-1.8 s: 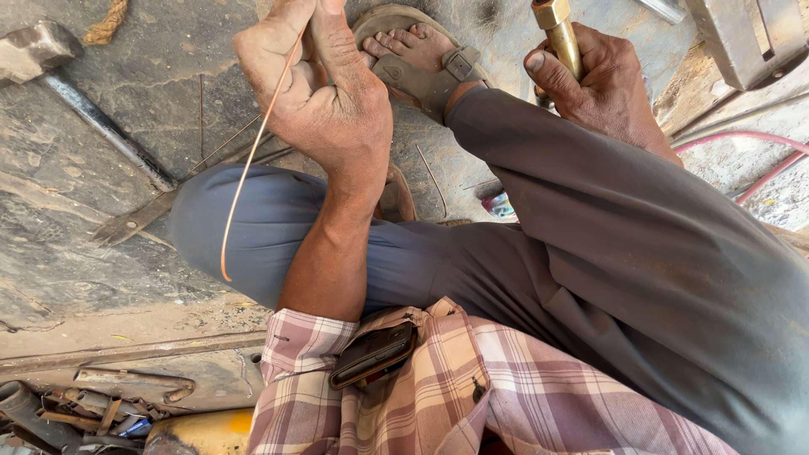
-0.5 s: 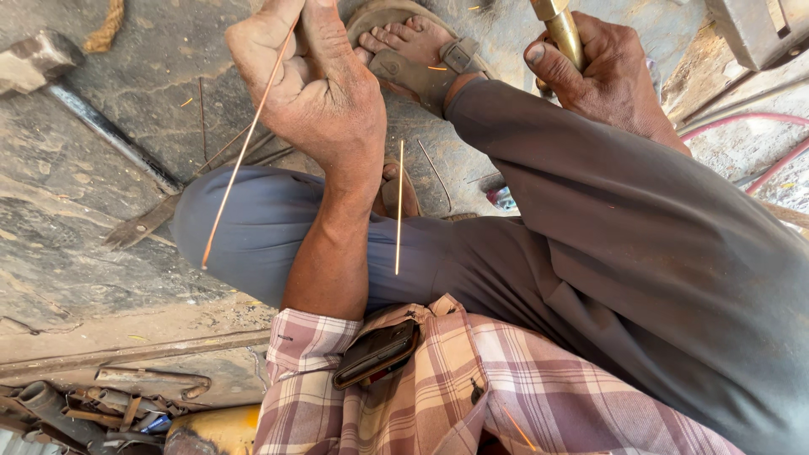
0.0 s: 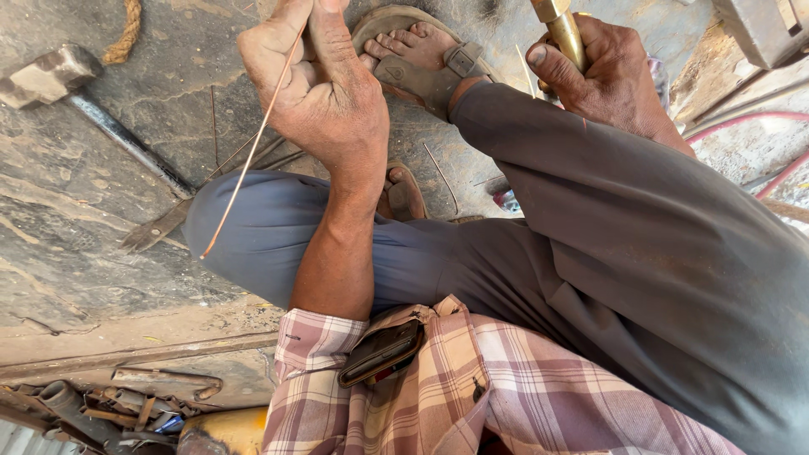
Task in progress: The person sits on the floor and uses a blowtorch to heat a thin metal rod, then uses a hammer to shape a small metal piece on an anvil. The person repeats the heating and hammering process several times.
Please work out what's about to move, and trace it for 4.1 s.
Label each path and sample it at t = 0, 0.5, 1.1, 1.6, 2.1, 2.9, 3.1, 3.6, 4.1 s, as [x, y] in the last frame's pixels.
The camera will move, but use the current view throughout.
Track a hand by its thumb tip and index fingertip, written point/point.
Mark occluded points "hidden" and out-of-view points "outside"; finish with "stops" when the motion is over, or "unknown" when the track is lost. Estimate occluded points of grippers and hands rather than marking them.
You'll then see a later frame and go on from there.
thin copper-colored metal rod: [265, 116] [271, 112] [272, 112] [272, 111] [277, 108] [278, 106] [278, 102] [281, 102] [286, 100]
left hand: [326, 18]/[316, 17] [326, 10]/[314, 8] [328, 17]/[321, 20] [329, 17]/[320, 18] [331, 16]/outside [331, 11]/outside [331, 11]/outside [336, 18]/outside [337, 11]/outside
right hand: [532, 54]/[543, 70] [532, 51]/[539, 54] [532, 50]/[538, 56] [529, 50]/[539, 64] [530, 50]/[541, 73] [528, 51]/[539, 66] [533, 50]/[538, 52] [528, 50]/[538, 62] [530, 47]/[540, 67]

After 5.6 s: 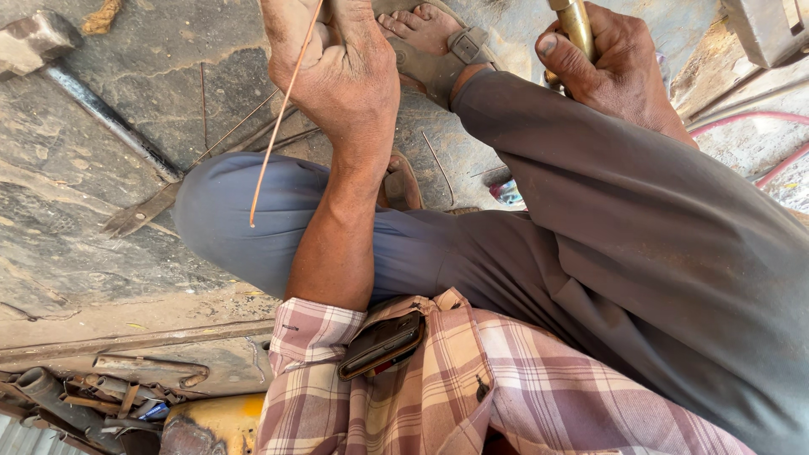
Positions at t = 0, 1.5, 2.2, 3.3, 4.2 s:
thin copper-colored metal rod: [293, 80] [300, 70] [304, 64] [309, 65] [314, 59]

